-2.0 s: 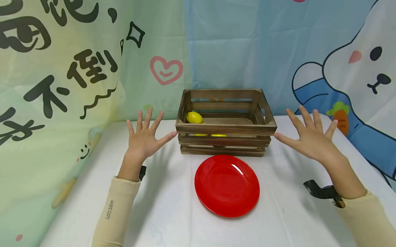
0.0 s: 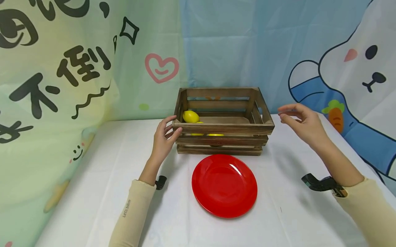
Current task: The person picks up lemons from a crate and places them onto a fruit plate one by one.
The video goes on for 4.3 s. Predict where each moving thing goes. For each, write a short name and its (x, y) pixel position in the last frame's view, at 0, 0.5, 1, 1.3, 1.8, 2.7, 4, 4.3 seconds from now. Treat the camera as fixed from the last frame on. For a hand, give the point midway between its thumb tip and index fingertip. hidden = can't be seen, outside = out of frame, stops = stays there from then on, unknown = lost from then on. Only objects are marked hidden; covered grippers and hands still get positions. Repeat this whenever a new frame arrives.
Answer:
right hand: (285, 113) (282, 108) (276, 104) (271, 101) (266, 95) (248, 86) (219, 110) (219, 116)

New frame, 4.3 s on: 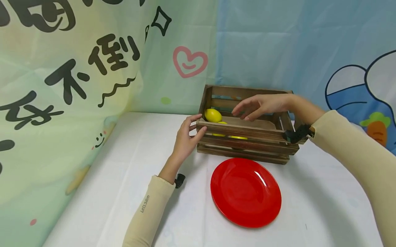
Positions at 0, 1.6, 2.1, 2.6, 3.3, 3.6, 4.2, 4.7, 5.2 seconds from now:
yellow lemon: (238, 137) hidden hidden hidden (240, 122) (242, 116) (252, 103) (262, 129) (262, 171)

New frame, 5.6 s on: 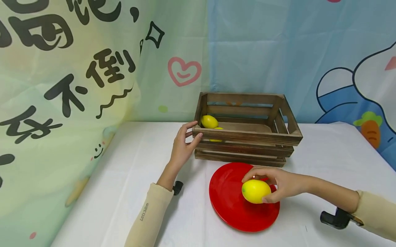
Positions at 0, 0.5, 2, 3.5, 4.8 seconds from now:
yellow lemon: (256, 191) (253, 210) (244, 201) stops
right hand: (258, 189) (256, 207) (258, 180) (258, 88) (221, 97)

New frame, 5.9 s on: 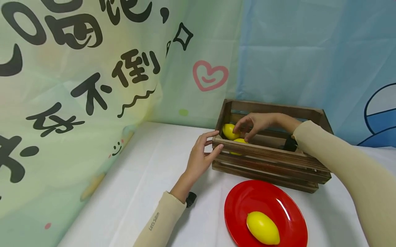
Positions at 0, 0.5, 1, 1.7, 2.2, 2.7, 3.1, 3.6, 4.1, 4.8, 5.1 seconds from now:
yellow lemon: (238, 145) (239, 146) (242, 152) (243, 153) (248, 142) (247, 134) (246, 123) (253, 105) (263, 102) (281, 135) (286, 157)
right hand: (245, 136) (244, 141) (246, 152) (248, 152) (251, 144) (249, 135) (249, 123) (254, 104) (264, 101) (280, 133) (284, 155)

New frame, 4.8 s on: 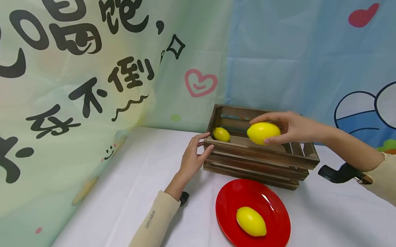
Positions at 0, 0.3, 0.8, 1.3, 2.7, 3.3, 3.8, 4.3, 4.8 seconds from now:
yellow lemon: (264, 133) (268, 152) (269, 174) (260, 193) (258, 199) stops
right hand: (264, 133) (267, 151) (269, 173) (261, 190) (263, 187) (270, 177) (276, 146) (263, 120) (253, 102)

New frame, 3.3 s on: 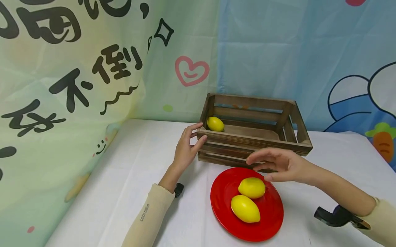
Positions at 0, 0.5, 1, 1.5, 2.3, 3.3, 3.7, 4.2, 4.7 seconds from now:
right hand: (263, 166) (269, 136) (256, 109) (245, 90) (224, 76) (221, 99) (221, 111) (221, 119) (220, 123)

